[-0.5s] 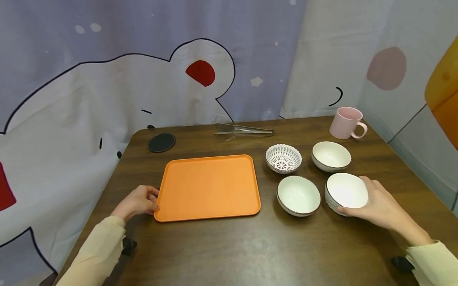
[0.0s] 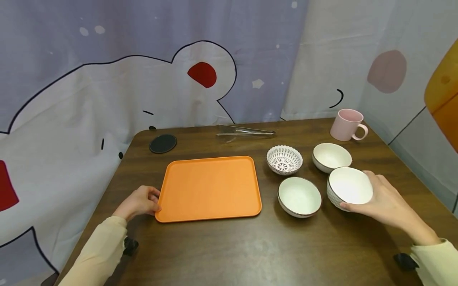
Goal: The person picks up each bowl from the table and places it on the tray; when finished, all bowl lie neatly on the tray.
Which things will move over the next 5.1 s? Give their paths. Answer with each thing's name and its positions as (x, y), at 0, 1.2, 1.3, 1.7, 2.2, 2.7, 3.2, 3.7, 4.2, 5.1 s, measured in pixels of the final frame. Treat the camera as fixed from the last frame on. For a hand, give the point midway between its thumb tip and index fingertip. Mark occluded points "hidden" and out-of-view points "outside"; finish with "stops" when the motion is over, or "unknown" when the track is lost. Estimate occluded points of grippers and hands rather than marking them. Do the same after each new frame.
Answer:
white textured bowl with black rim: (349, 189) (338, 170) (336, 168) (325, 164) (308, 162) (285, 159) (270, 154) (256, 151) (236, 153) (214, 158)
right hand: (346, 189) (335, 170) (332, 168) (321, 164) (304, 162) (284, 158) (269, 153) (254, 151) (236, 151) (214, 157)

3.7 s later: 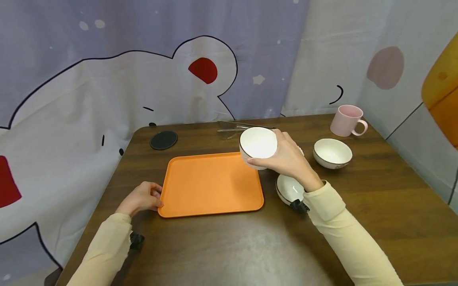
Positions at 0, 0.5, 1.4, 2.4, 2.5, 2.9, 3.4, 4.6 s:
white textured bowl with black rim: (258, 147) (239, 148) (216, 154) (196, 159) (194, 160) (190, 161) stops
right hand: (256, 146) (238, 147) (216, 153) (197, 157) (195, 158) (191, 159) (189, 157) (190, 150)

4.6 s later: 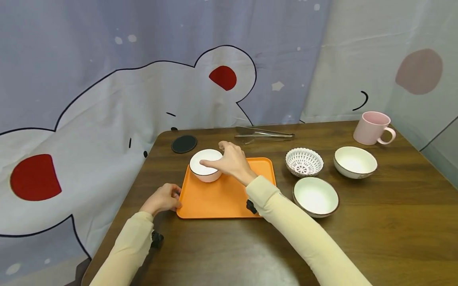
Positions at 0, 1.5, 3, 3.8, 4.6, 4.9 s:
right hand: (209, 154) (241, 156) (321, 155) (354, 160) stops

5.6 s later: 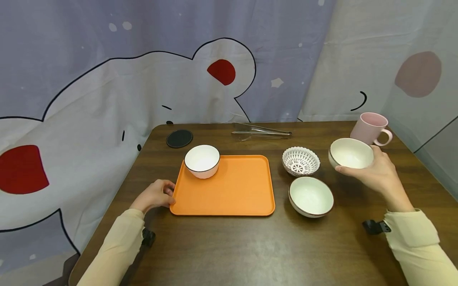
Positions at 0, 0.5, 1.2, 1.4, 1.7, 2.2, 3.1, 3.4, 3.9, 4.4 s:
cream bowl with brown rim: (351, 156) (340, 157) (312, 159) (305, 158) (293, 156) (278, 157) (256, 159) (253, 159) (246, 160) (244, 162)
right hand: (348, 157) (336, 158) (311, 159) (304, 159) (293, 158) (277, 158) (256, 160) (252, 160) (245, 161) (243, 161)

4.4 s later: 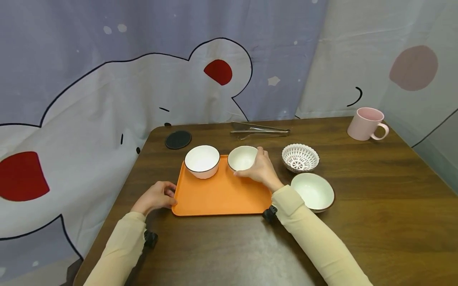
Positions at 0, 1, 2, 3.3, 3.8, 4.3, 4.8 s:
right hand: (243, 160) (249, 159) (253, 164) (272, 171) (283, 173) (297, 177) (307, 184)

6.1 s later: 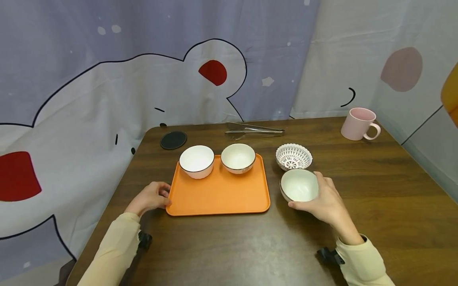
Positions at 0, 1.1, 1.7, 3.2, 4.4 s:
pale green bowl with dark rim: (300, 188) (282, 185) (271, 184) (235, 188) (211, 187)
right hand: (297, 186) (281, 184) (273, 183) (237, 187) (212, 186)

